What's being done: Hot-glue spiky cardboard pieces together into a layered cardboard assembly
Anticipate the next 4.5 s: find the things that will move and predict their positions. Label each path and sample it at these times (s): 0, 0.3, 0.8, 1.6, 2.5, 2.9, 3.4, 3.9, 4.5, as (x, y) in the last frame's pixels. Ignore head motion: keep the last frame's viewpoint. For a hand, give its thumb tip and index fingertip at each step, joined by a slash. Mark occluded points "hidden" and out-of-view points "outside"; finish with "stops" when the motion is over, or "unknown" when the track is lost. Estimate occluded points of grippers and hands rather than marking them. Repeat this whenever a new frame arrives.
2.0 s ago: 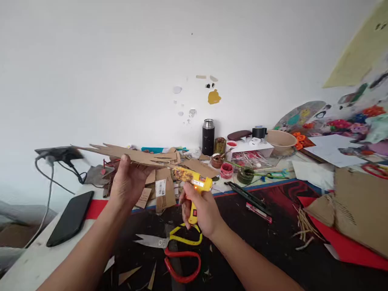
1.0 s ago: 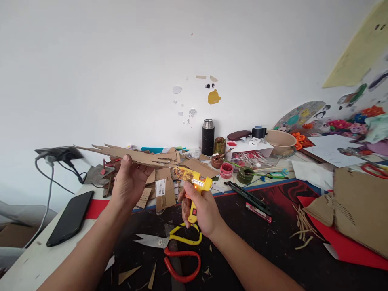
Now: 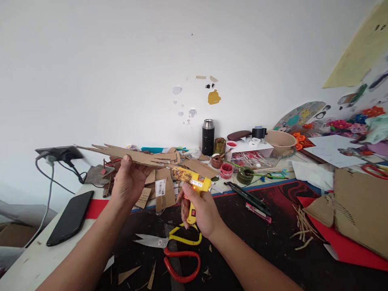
spiky cardboard piece: (130, 155) (130, 155) (130, 154) (129, 155) (129, 155) (129, 154) (127, 154) (124, 153) (121, 153)
left hand: (128, 154)/(137, 149) (129, 154)/(137, 149) (128, 154)/(136, 150) (128, 155)/(135, 151) (130, 155)/(137, 150) (136, 156)/(141, 149) (139, 157)/(140, 150) (137, 158)/(134, 151) (131, 155)/(128, 150)

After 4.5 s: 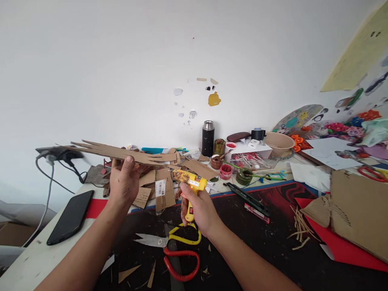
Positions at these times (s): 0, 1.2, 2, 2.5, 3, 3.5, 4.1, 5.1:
spiky cardboard piece: (122, 154) (131, 155) (130, 155) (131, 155) (132, 155) (131, 156) (132, 156) (127, 155)
yellow hot glue gun: (191, 184) (186, 191) (190, 186) (191, 185) stops
left hand: (133, 155)/(129, 150) (145, 159)/(138, 150) (130, 154)/(136, 153) (133, 155)/(137, 153) (133, 155)/(138, 152) (132, 155)/(138, 153) (137, 156)/(138, 153) (138, 158)/(134, 152)
right hand: (180, 180)/(176, 197) (173, 187)/(173, 201) (179, 183)/(175, 196) (181, 182)/(175, 197) (182, 180)/(178, 196) (183, 180)/(178, 196) (179, 182)/(175, 198) (186, 173)/(183, 200)

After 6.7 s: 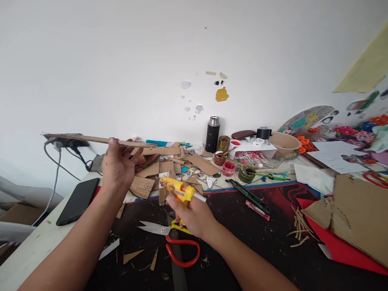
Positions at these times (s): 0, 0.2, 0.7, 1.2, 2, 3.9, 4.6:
spiky cardboard piece: (109, 141) (104, 139) (103, 138) (116, 141) (149, 152) (175, 171) (200, 165)
yellow hot glue gun: (179, 191) (158, 220) (149, 227) (138, 241) stops
left hand: (114, 137)/(120, 144) (109, 135)/(117, 143) (108, 137)/(118, 143) (119, 137)/(129, 142) (149, 145)/(155, 150) (162, 162)/(176, 169) (171, 164)/(171, 180)
right hand: (165, 196)/(172, 209) (151, 231)/(164, 224) (145, 238)/(156, 226) (135, 263)/(152, 234) (180, 171)/(182, 168) (196, 156)/(192, 173) (212, 152)/(207, 155)

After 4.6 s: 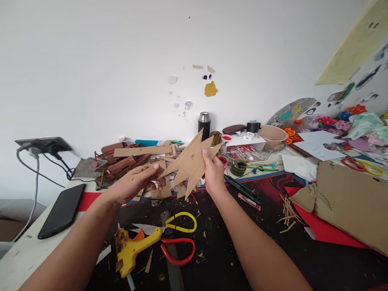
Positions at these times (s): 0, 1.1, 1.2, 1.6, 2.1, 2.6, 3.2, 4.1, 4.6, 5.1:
spiky cardboard piece: (192, 162) (193, 161) (193, 161) (195, 160) (193, 162) (192, 161) (192, 162) (194, 162) (184, 168) (181, 172)
left hand: (160, 164)/(162, 180) (166, 176)/(163, 184) (166, 177)/(162, 184) (158, 169)/(156, 175) (164, 172)/(157, 183) (167, 178)/(157, 185) (169, 180)/(158, 186) (162, 175)/(157, 162) (160, 174)/(160, 173) (160, 178)/(163, 181)
right hand: (203, 148)/(199, 152) (204, 148)/(199, 153) (204, 148)/(199, 153) (206, 147)/(201, 151) (204, 149)/(199, 152) (203, 149)/(199, 153) (202, 149)/(198, 154) (202, 152)/(199, 156) (189, 161)/(186, 162) (184, 166)/(179, 170)

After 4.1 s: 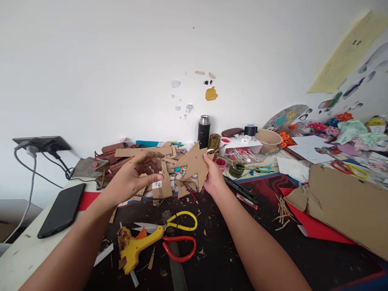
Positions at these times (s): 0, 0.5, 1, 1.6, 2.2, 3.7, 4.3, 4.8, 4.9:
spiky cardboard piece: (194, 162) (185, 168) (182, 172) (158, 168) (163, 175) (165, 174) (163, 176) (166, 173) (166, 172)
left hand: (167, 174)/(161, 162) (165, 173)/(164, 172) (166, 177)/(168, 179) (134, 149)/(129, 152) (152, 160)/(150, 162) (152, 164)/(151, 167) (148, 163)/(145, 168) (113, 143)/(110, 152) (111, 140)/(107, 154)
right hand: (202, 153)/(200, 157) (190, 162)/(187, 162) (185, 166)/(181, 170) (183, 160)/(183, 174) (173, 175)/(180, 183) (172, 175)/(184, 185) (172, 175)/(186, 185) (173, 174)/(181, 182) (172, 172)/(181, 181)

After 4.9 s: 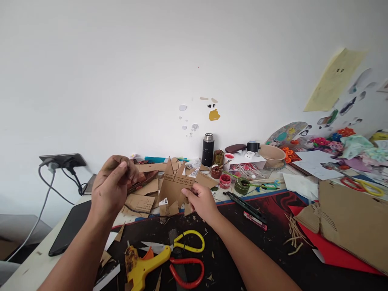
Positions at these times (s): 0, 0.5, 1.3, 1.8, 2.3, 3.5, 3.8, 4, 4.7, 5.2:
spiky cardboard piece: (173, 188) (174, 186) (175, 185) (175, 186) (176, 186) (154, 171) (151, 168) stops
left hand: (132, 160)/(127, 171) (129, 157)/(119, 174) (160, 172)/(152, 181) (154, 168)/(143, 186) (166, 182)/(167, 166) (156, 180)/(171, 172) (155, 180)/(171, 172) (154, 180)/(173, 172) (155, 182)/(172, 175) (154, 178)/(169, 172)
right hand: (180, 188)/(188, 197) (181, 186)/(189, 195) (182, 185)/(190, 193) (181, 186)/(190, 195) (182, 186)/(188, 194) (192, 174)/(192, 187) (190, 174)/(191, 190) (187, 178)/(186, 192) (184, 183)/(188, 193) (187, 179)/(189, 189)

